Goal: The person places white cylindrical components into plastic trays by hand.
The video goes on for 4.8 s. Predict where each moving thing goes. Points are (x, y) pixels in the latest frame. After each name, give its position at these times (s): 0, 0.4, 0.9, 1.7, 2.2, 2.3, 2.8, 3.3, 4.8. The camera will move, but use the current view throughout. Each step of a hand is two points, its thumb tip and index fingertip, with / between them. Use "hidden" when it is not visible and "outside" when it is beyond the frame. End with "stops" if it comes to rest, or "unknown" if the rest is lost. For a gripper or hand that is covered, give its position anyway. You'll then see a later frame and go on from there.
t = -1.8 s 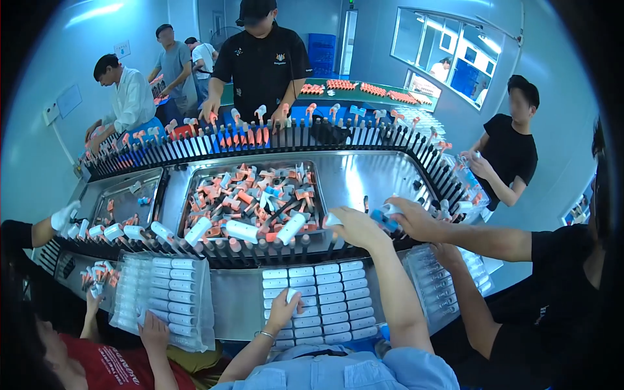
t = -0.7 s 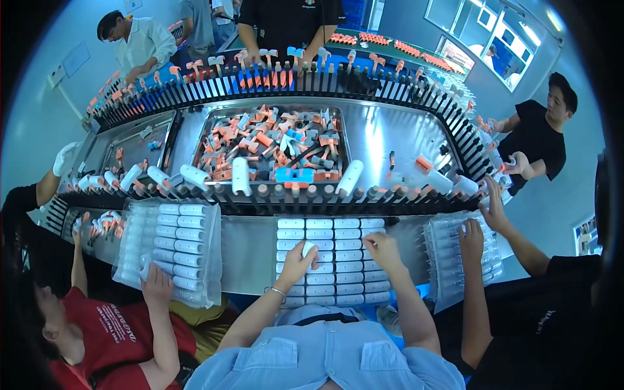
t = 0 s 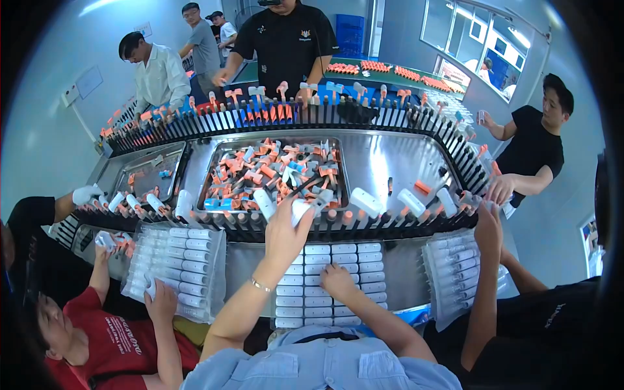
white cylindrical component: (300, 211) (279, 192) (157, 204) (157, 204) (157, 204) (157, 204) (157, 204) hidden hidden
white cylindrical component: (315, 280) (317, 269) (406, 235) (320, 202) (316, 200) (316, 200) (316, 200) (316, 200) hidden
white cylindrical component: (315, 269) (315, 269) (315, 269) (315, 269) (316, 273) (312, 271) (311, 273) (307, 267) (302, 269)
white cylindrical component: (345, 276) (345, 276) (345, 276) (345, 276) (338, 279) (336, 278) (336, 278) (356, 262) (356, 190)
left hand: (311, 214)/(296, 201) (287, 196)/(269, 191) (290, 270)/(285, 261) (320, 295)/(316, 289) (321, 279)/(316, 271) (319, 276)/(313, 268) (318, 275)/(313, 271) (312, 270)/(312, 270) (317, 274)/(313, 271)
right hand: (323, 284)/(326, 277) (315, 283)/(318, 276) (412, 239)/(407, 235) (328, 227)/(338, 206) (342, 281)/(344, 274) (341, 282)/(343, 274) (339, 284)/(340, 275) (363, 259)/(360, 256) (382, 193)/(390, 179)

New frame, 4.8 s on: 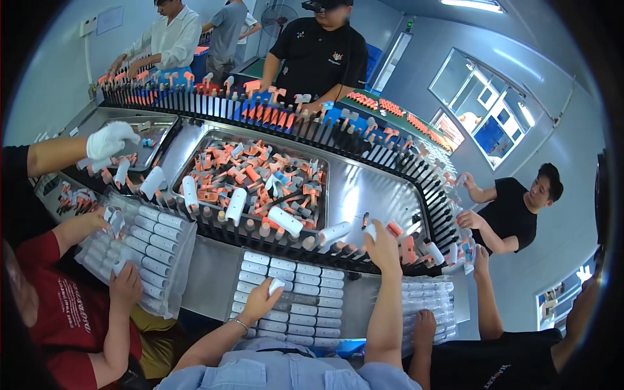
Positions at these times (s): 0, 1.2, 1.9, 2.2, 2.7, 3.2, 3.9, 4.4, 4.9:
white cylindrical component: (276, 286) (280, 285) (281, 287) (281, 286) (280, 287) (282, 288) (280, 287) (291, 285) (369, 247)
white cylindrical component: (371, 232) (238, 206) (238, 206) (238, 206) hidden hidden hidden hidden hidden
white cylindrical component: (305, 290) (300, 307) (313, 293) (335, 289) (427, 260) (383, 231) (215, 203) stops
white cylindrical component: hidden hidden (303, 318) (303, 318) (303, 318) (303, 318) (303, 318) (301, 314) (313, 302)
left hand: (281, 290)/(277, 286) (281, 289)/(276, 284) (281, 289)/(277, 285) (281, 289)/(276, 284) (281, 290)/(276, 283) (282, 292)/(276, 284) (281, 291)/(277, 285) (291, 290)/(287, 280) (346, 246)/(359, 234)
right hand: (368, 231)/(378, 219) (300, 313)/(302, 305) (306, 287)/(303, 288) (326, 288)/(325, 287) (416, 251)/(417, 252) (362, 229)/(369, 229) (307, 309)/(308, 306) (306, 319)/(307, 313) (314, 303)/(313, 302)

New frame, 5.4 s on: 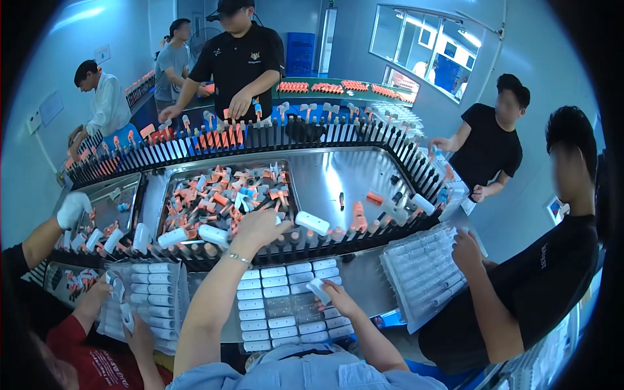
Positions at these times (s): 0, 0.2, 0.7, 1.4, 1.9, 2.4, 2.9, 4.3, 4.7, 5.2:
white cylindrical component: (280, 221) (239, 203) (130, 236) (130, 236) (130, 236) hidden hidden hidden hidden hidden
white cylindrical component: (319, 290) (332, 274) (412, 221) (370, 208) (303, 217) (252, 227) (252, 227) hidden hidden hidden
white cylindrical component: (276, 292) (276, 292) (276, 292) (276, 292) (276, 292) (280, 285) (265, 287) (269, 290) (270, 289) (288, 274)
white cylindrical component: (300, 288) (300, 288) (300, 288) (300, 288) (300, 288) (297, 286) (305, 279) (292, 215) (262, 226) (262, 226)
left hand: (287, 227)/(269, 225) (260, 218)/(244, 220) (257, 290)/(253, 283) (272, 311)/(268, 301) (278, 297)/(277, 288) (282, 293)/(276, 283) (273, 289)/(265, 284) (274, 291)/(265, 285) (274, 289)/(266, 283) (294, 278)/(286, 266)
right hand: (321, 287)/(317, 287) (330, 277)/(329, 274) (405, 223)/(413, 215) (360, 210)/(372, 199) (293, 221)/(302, 202) (303, 286)/(302, 282) (309, 287)/(313, 274) (286, 219)/(290, 204) (286, 306)/(288, 301) (286, 323)/(286, 313)

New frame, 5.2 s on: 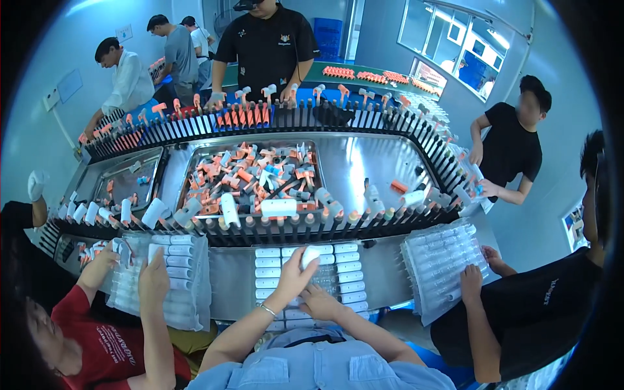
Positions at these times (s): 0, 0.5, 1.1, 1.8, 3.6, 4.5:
white cylindrical component: (309, 256) (325, 192) (260, 200) (187, 211) hidden hidden
white cylindrical component: (297, 313) (352, 261) (354, 189) (282, 208) hidden hidden
white cylindrical component: hidden (327, 311) (327, 311) (322, 311) (332, 197) (237, 208)
left hand: (317, 262)/(310, 249) (333, 197)/(318, 192) (269, 204)/(251, 193) (302, 267)/(299, 259) (298, 271)/(293, 266) (295, 269)/(291, 264)
right hand: (301, 306)/(303, 296) (351, 268)/(356, 255) (350, 195)/(360, 180) (323, 308)/(324, 303) (324, 196)/(332, 185) (319, 263)/(321, 252)

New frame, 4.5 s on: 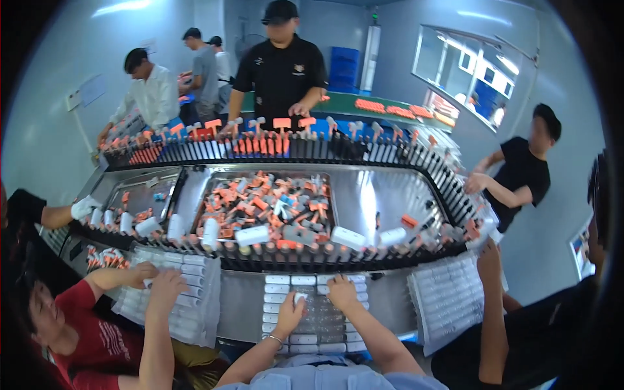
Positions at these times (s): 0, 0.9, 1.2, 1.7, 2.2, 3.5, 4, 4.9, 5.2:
white cylindrical component: (300, 298) (301, 300) (303, 298) (304, 298) (302, 298) (361, 237) (327, 225) (187, 232) hidden
white cylindrical component: (327, 290) (399, 228) (372, 223) (320, 223) (266, 237) hidden hidden hidden hidden
white cylindrical component: hidden (334, 347) (334, 347) (334, 347) (334, 347) (334, 317) (334, 317) (341, 294) (343, 294)
left hand: (303, 299)/(300, 294) (304, 300)/(301, 295) (306, 298)/(303, 294) (306, 298)/(304, 295) (305, 298)/(302, 293) (365, 236)/(359, 236) (334, 230)/(320, 225) (301, 337)/(301, 325) (309, 351)/(317, 338)
right hand: (328, 295)/(331, 285) (392, 234)/(408, 222) (363, 236)/(375, 215) (310, 241)/(324, 215) (331, 344)/(332, 341) (331, 320)/(334, 314) (331, 320)/(333, 315) (337, 294)/(338, 296) (338, 293)/(338, 296)

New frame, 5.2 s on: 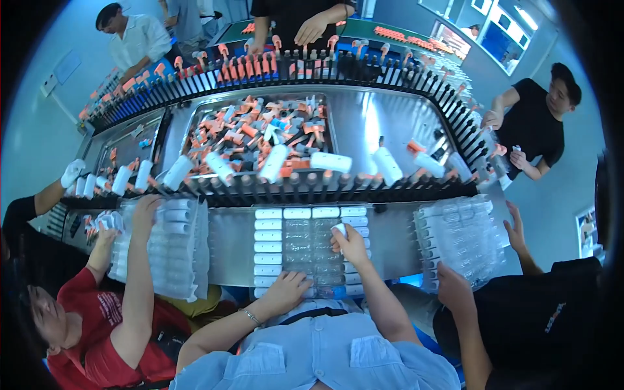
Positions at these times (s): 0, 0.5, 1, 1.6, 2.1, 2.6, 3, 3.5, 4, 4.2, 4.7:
white cylindrical component: (339, 230) (344, 228) (448, 186) (421, 149) (155, 173) (155, 173) (155, 173) (155, 173) (155, 173) (155, 173) hidden
white cylindrical component: (304, 283) (308, 285) (307, 240) (317, 241) (309, 224) (320, 216) (296, 163) (263, 137) (191, 163) stops
white cylindrical component: (306, 292) (309, 290) (304, 251) (311, 251) (311, 236) (353, 227) (353, 238) (379, 221) (405, 157) (373, 149) (324, 158)
left hand: (302, 297)/(310, 282) (303, 296)/(313, 270) (308, 245)/(304, 233) (317, 250)/(309, 232) (318, 231)/(303, 212) (323, 215)/(321, 200) (299, 159)/(291, 155) (260, 142)/(245, 142) (251, 217)/(241, 210) (281, 241)/(280, 234) (303, 215)/(305, 205)
right hand: (333, 229)/(335, 232) (334, 227)/(335, 231) (422, 182)/(423, 177) (401, 149)/(408, 148) (346, 198)/(359, 180) (357, 226)/(346, 217) (353, 228)/(348, 226) (381, 213)/(378, 205) (403, 162)/(408, 145) (371, 152)/(378, 145) (330, 181)/(338, 169)

